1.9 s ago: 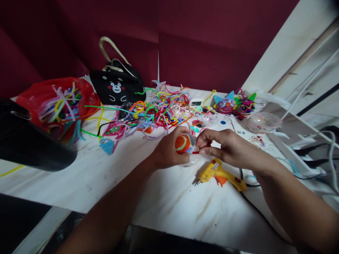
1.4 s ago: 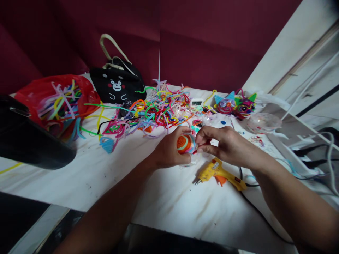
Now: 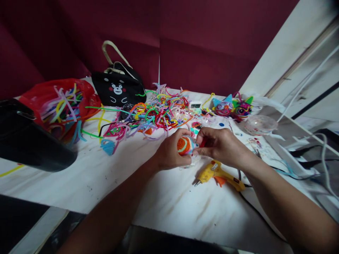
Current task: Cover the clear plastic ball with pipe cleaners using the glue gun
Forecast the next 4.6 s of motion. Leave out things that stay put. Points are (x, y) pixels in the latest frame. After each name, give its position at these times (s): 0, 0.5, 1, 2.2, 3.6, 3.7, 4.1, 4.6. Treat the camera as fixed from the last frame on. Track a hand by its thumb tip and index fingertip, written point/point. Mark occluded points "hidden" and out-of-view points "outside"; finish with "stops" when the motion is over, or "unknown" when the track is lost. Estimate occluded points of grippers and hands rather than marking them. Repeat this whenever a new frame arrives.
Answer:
clear plastic ball partly covered with pipe cleaners: (187, 147) (188, 148) (190, 151) (195, 157) (198, 159) (198, 159) (200, 155) (200, 152)
short red pipe cleaner: hidden (196, 153) (196, 156) (200, 163) (204, 168) (206, 166) (210, 160) (208, 157)
left hand: (189, 158)/(190, 136) (188, 158)/(192, 137) (190, 162)/(194, 139) (190, 170)/(200, 144) (196, 173)/(205, 146) (198, 173)/(206, 148) (198, 169)/(205, 142) (208, 165)/(200, 139)
right hand: (194, 152)/(199, 146) (199, 149)/(201, 148) (196, 151)/(200, 151) (203, 158)/(207, 146) (211, 156)/(215, 145) (212, 155)/(216, 145) (216, 153)/(220, 143) (212, 155)/(221, 145)

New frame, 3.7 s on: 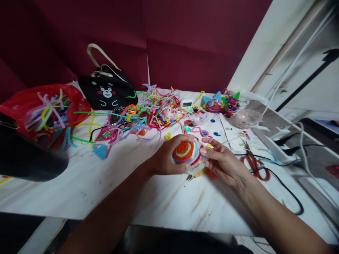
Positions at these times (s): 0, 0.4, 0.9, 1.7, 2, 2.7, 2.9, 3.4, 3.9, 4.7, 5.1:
clear plastic ball partly covered with pipe cleaners: (189, 155) (190, 151) (190, 148) (186, 147) (180, 140) (176, 137) (178, 138) (183, 142) (185, 146) (188, 153) (189, 154)
yellow hot glue gun: (200, 173) (200, 173) (200, 173) (200, 173) (200, 173) (217, 158) (226, 149) (241, 135) (234, 143) (232, 149) (231, 150)
short red pipe cleaner: (195, 161) (199, 155) (198, 152) (196, 148) (189, 140) (185, 137) (185, 138) (191, 144) (194, 150) (197, 160) (197, 162)
left hand: (189, 168)/(195, 144) (189, 165)/(193, 138) (197, 160)/(189, 136) (190, 154)/(185, 135) (185, 147)/(178, 129) (182, 142)/(173, 127) (182, 143)/(174, 127) (186, 151)/(180, 131) (190, 156)/(185, 134) (191, 164)/(191, 142) (192, 165)/(192, 144)
right hand: (200, 150)/(205, 140) (203, 148)/(209, 138) (200, 150)/(210, 140) (203, 151)/(207, 140) (216, 164)/(216, 160) (224, 167)/(218, 161) (234, 162)/(225, 150) (228, 152)/(231, 148) (227, 161)/(232, 157) (233, 167)/(234, 160) (235, 168)/(233, 163)

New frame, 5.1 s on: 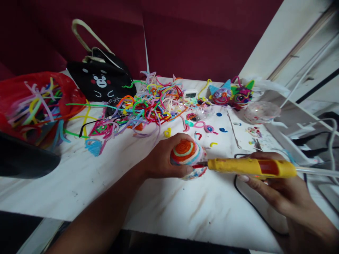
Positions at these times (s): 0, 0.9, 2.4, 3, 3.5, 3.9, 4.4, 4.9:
yellow hot glue gun: (251, 167) (256, 165) (258, 168) (257, 170) (261, 169) (259, 169) (261, 171) (262, 168)
right hand: (245, 175)/(242, 169) (246, 175)/(248, 167) (246, 175)/(248, 164) (245, 177)/(247, 166) (247, 175)/(251, 163) (245, 176)/(250, 164) (246, 176)/(253, 163) (248, 174)/(254, 161)

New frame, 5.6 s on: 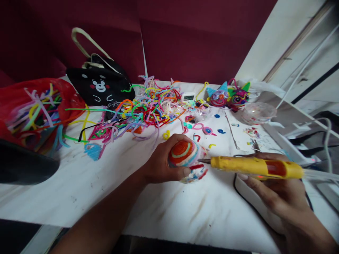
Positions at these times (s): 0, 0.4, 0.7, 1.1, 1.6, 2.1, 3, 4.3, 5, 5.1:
clear plastic ball partly covered with pipe cleaners: (188, 159) (187, 159) (187, 158) (187, 158) (187, 159) (187, 158) (182, 151) (186, 157) stops
yellow hot glue gun: (256, 167) (255, 172) (258, 171) (255, 174) (259, 173) (258, 174) (212, 183) (206, 187) stops
short red pipe cleaner: (197, 167) (197, 168) (196, 166) (197, 168) (197, 167) (197, 166) (192, 158) (194, 166) hidden hidden
left hand: (191, 173)/(190, 144) (190, 173)/(190, 144) (190, 173)/(190, 145) (190, 172)/(190, 144) (190, 173)/(191, 146) (190, 172)/(191, 145) (184, 164)/(182, 138) (185, 169)/(189, 143) (187, 169)/(191, 144) (188, 170)/(191, 144)
right hand: (245, 175)/(249, 165) (243, 179)/(248, 166) (244, 177)/(252, 164) (243, 182)/(251, 166) (244, 178)/(255, 165) (244, 180)/(253, 166) (217, 182)/(218, 171) (195, 167)/(210, 157) (200, 162)/(212, 149) (200, 163)/(211, 149)

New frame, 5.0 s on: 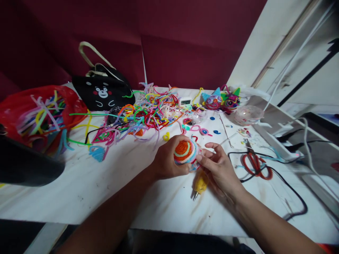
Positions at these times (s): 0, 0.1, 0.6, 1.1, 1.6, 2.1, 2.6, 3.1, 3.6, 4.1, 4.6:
clear plastic ball partly covered with pipe cleaners: (187, 153) (187, 154) (189, 156) (190, 154) (193, 152) (191, 154) (191, 155) (192, 157) (194, 158) (193, 161) (190, 165)
short red pipe cleaner: hidden hidden hidden hidden (197, 159) (194, 165) (195, 156) (196, 162) (199, 161) (198, 162) (193, 165)
left hand: (187, 164)/(190, 142) (188, 166)/(190, 142) (190, 169)/(191, 144) (194, 168)/(191, 142) (196, 167)/(197, 139) (194, 162)/(195, 139) (192, 167)/(197, 142) (186, 167)/(199, 144) (193, 171)/(203, 146) (192, 174)/(203, 152) (185, 175)/(199, 157)
right hand: (198, 155)/(208, 146) (198, 156)/(207, 146) (199, 156)/(208, 148) (201, 154)/(210, 146) (205, 151)/(214, 144) (205, 152)/(213, 145) (202, 153)/(211, 146) (203, 154)/(210, 145) (205, 153)/(212, 144) (204, 154)/(209, 145) (200, 156)/(204, 148)

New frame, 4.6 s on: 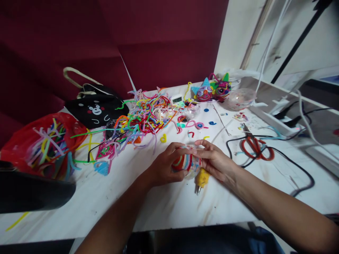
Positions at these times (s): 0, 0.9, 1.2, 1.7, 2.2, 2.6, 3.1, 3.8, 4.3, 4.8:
clear plastic ball partly covered with pipe cleaners: (186, 163) (178, 151) (171, 147) (169, 145) (170, 145) (169, 145) (170, 145) (171, 146) stops
yellow hot glue gun: (204, 176) (204, 176) (212, 168) (211, 167) (213, 142) (219, 146) (215, 152) (209, 156) (207, 158) (207, 158)
short red pipe cleaner: (190, 162) (176, 145) (168, 140) (166, 138) (166, 138) (166, 137) (169, 137) (175, 139) stops
left hand: (184, 173)/(193, 153) (176, 155)/(176, 139) (169, 146)/(170, 134) (165, 143)/(167, 133) (165, 143)/(167, 133) (165, 142)/(167, 132) (170, 148)/(169, 132) (179, 155)/(171, 133) stops
right hand: (193, 153)/(198, 143) (204, 142)/(202, 137) (221, 166)/(217, 160) (221, 171)/(220, 170) (221, 158)/(220, 144) (214, 158)/(222, 144) (212, 164)/(220, 152) (209, 159)/(210, 156) stops

